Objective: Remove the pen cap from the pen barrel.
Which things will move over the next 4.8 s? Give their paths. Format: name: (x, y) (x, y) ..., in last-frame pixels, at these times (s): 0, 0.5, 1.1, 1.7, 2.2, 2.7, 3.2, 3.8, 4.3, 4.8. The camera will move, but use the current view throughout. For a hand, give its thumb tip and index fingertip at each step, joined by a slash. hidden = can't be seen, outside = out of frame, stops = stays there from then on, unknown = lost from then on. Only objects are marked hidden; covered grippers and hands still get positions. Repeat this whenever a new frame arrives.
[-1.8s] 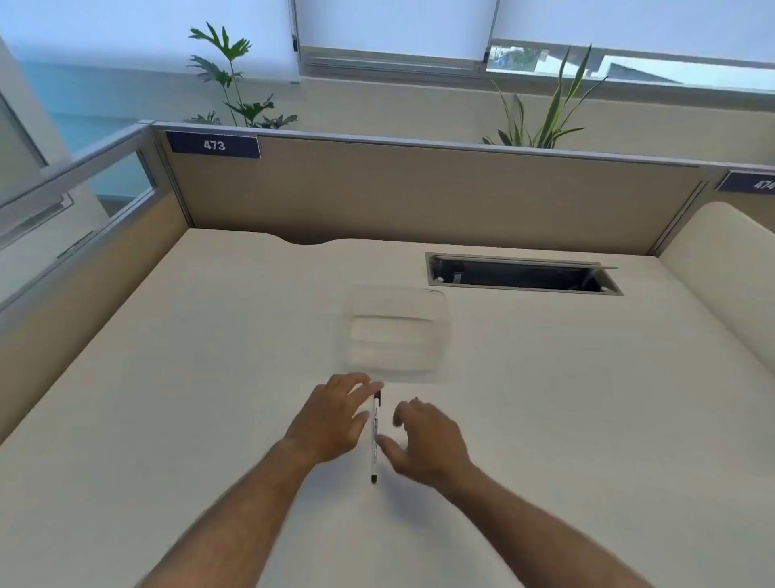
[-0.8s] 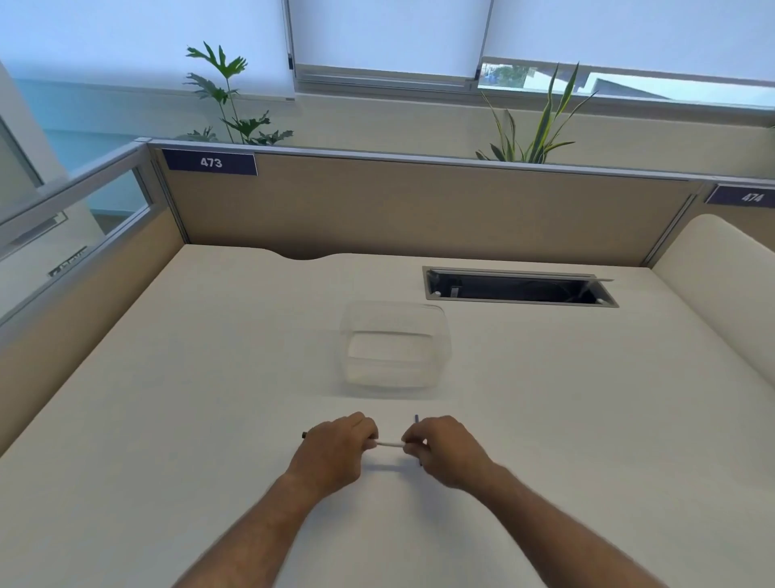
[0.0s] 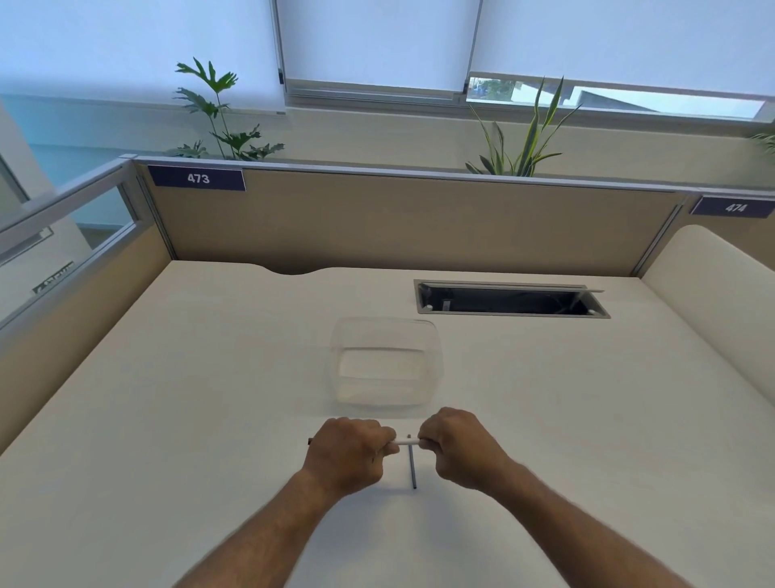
left hand: (391, 445)/(374, 450) (406, 440)/(403, 438) (400, 430)/(391, 436) (391, 431)/(392, 438) (415, 438)/(408, 429) (411, 428)/(402, 433) (402, 430)/(408, 428) (416, 439)/(413, 433) (404, 434)/(415, 440) (407, 432)/(419, 442)
right hand: (428, 437)/(428, 449) (433, 437)/(430, 443) (438, 430)/(436, 441) (422, 443)/(416, 410) (434, 428)/(432, 425) (442, 434)/(436, 440) (424, 449)/(423, 411) (436, 432)/(431, 438) (436, 447)/(446, 451) (442, 452)/(453, 457)

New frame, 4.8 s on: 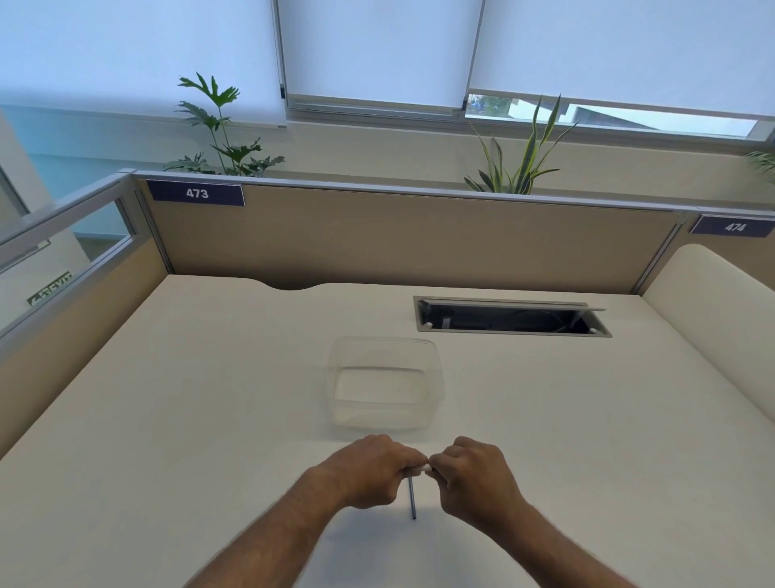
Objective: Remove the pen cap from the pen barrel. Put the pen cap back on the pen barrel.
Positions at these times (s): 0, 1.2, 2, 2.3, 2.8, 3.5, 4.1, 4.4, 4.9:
white pen barrel: (381, 470) (370, 461) (367, 437) (363, 438) (400, 427) (401, 436) (386, 430) (385, 446) (390, 440)
short black pen cap: hidden (434, 460) (456, 475) (455, 477) hidden hidden hidden hidden hidden
left hand: (407, 460)/(419, 471) (403, 456)/(407, 459) (379, 420)/(375, 423) (375, 420)/(371, 422) (379, 411)/(376, 408) (379, 465)/(377, 448) (339, 469)/(315, 444) (338, 470)/(314, 445) (343, 475)/(324, 442)
right hand: (443, 481)/(454, 487) (439, 462)/(438, 463) (453, 473)/(465, 486) (450, 480)/(464, 490) (422, 443)/(420, 448) (420, 413)/(429, 390) (394, 423)/(394, 396) (388, 439)/(382, 413) (394, 431)/(392, 400)

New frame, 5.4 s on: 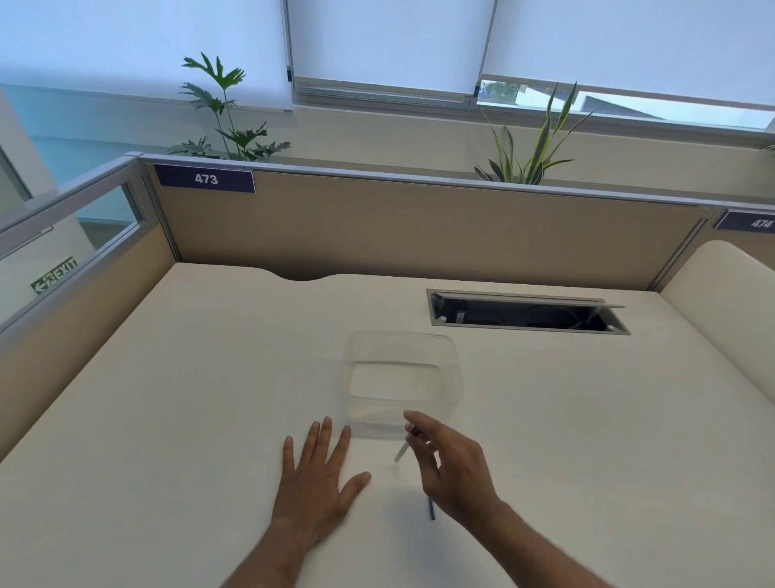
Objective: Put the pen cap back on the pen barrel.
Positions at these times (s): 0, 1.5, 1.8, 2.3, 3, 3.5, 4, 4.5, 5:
white pen barrel: (407, 444) (411, 439) (415, 420) (410, 438) (409, 438) (434, 417) (434, 419) (420, 425) (390, 416)
dark gray pen refill: hidden hidden hidden hidden (396, 453) (398, 445) (414, 411) (429, 408) (438, 372)
left hand: (359, 474)/(339, 438) (360, 473)/(339, 438) (361, 473)/(340, 438) (360, 472)/(340, 437) (404, 473)/(397, 449) (394, 462)/(395, 454) (423, 417)/(430, 411) (429, 413)/(438, 406) (398, 408)/(403, 398)
right hand: (413, 440)/(407, 415) (418, 430)/(412, 407) (427, 416)/(425, 393) (420, 431)/(414, 406) (423, 427)/(418, 401) (454, 407)/(459, 383) (454, 438)/(465, 439) (434, 415)/(439, 403) (431, 376)/(429, 368)

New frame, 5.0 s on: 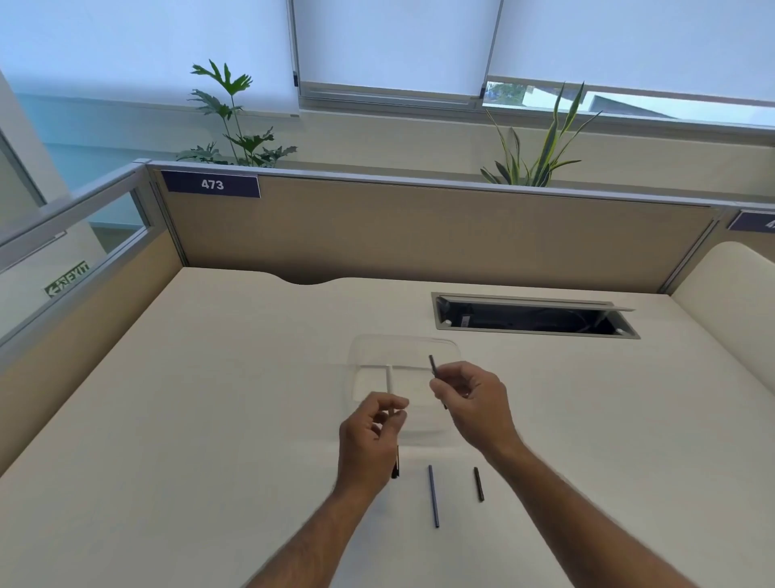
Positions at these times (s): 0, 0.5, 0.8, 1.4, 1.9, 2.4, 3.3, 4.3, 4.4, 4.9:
white pen barrel: (392, 422) (384, 416) (386, 422) (389, 420) (391, 422) (407, 433) (409, 436) (398, 440) (398, 440) (389, 448)
short black pen cap: (478, 484) (478, 484) (478, 484) (478, 484) (478, 484) (478, 484) (478, 484) (480, 483) (477, 486) (458, 433)
blue pen refill: (434, 496) (434, 496) (434, 496) (435, 497) (436, 483) (465, 385) (450, 393) hidden hidden hidden
dark gray pen refill: (438, 381) (421, 398) (423, 419) stops
left hand: (401, 414)/(405, 405) (389, 398)/(393, 394) (391, 402)/(398, 400) (397, 408)/(405, 409) (398, 421)/(406, 410) (420, 430)/(424, 404) (424, 431)/(431, 402) (414, 435)/(422, 411) (415, 434)/(422, 412) (416, 440)/(428, 428)
right hand: (435, 382)/(433, 374) (431, 380)/(423, 363) (437, 399)/(439, 391) (428, 506)/(447, 504) (440, 480)/(443, 489) (459, 390)/(462, 378) (442, 401)/(447, 389) (477, 499)/(493, 503) (483, 502)/(492, 509) (462, 445)/(457, 434)

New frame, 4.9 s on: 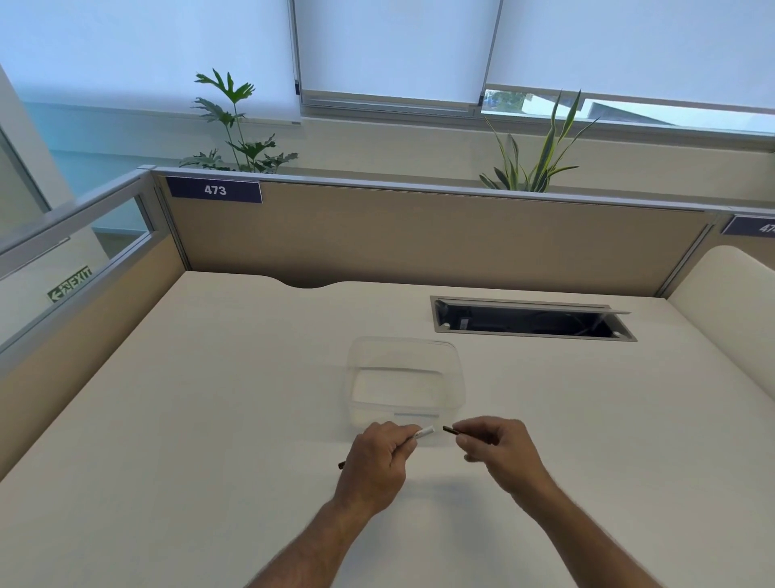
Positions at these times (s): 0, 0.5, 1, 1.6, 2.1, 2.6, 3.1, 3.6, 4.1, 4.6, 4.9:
white pen barrel: (387, 447) (387, 448) (394, 452) (396, 461) (395, 453) (398, 449) (401, 460) (399, 449) (402, 445) (403, 450) (404, 453)
short black pen cap: (455, 432) (446, 431) (448, 438) (450, 447) hidden hidden hidden hidden hidden hidden hidden
left hand: (414, 439)/(426, 428) (415, 442)/(426, 429) (420, 450)/(431, 440) (413, 453)/(425, 467) (418, 453)/(430, 448) (424, 449)/(434, 438) (424, 449)/(429, 461) (422, 445)/(435, 441) (429, 444)/(438, 439) (428, 439)/(429, 449) (431, 443)/(432, 453)
right hand: (459, 444)/(455, 433) (453, 438)/(445, 429) (440, 452)/(442, 438) (444, 454)/(438, 444) (439, 445)/(439, 458) (443, 422)/(447, 469) (450, 450)/(439, 451) (447, 443)/(440, 457) (448, 425)/(450, 473) (460, 440)/(461, 451) (458, 434)/(469, 461)

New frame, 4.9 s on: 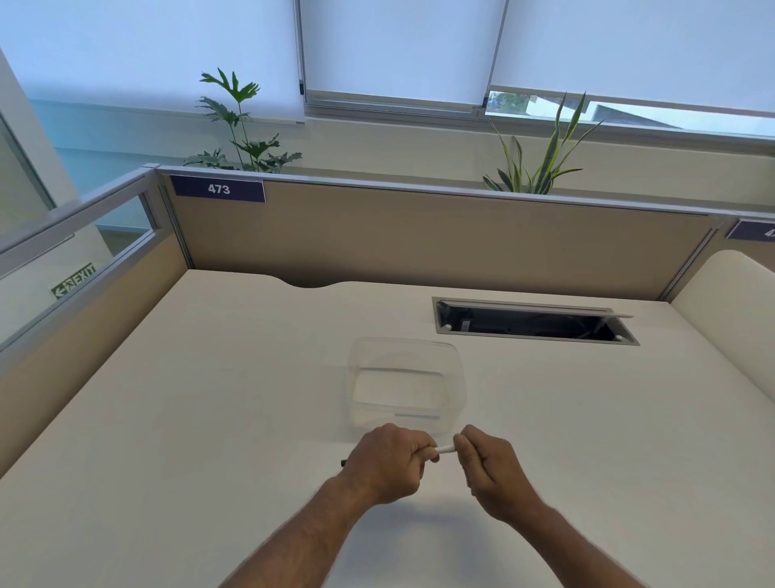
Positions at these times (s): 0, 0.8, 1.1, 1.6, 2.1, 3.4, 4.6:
white pen barrel: (404, 455) (405, 450) (407, 458) (406, 443) (408, 454) (421, 435) (462, 431)
left hand: (431, 444)/(432, 455) (432, 440)/(431, 451) (432, 444)/(433, 463) (437, 445)/(438, 440) (432, 444)/(432, 465) (440, 427)/(434, 429) (404, 494)/(368, 448)
right hand: (458, 436)/(469, 463) (460, 434)/(464, 454) (457, 437)/(471, 460) (457, 431)/(470, 466) (459, 439)/(460, 456) (433, 426)/(427, 424) (473, 381)/(476, 425)

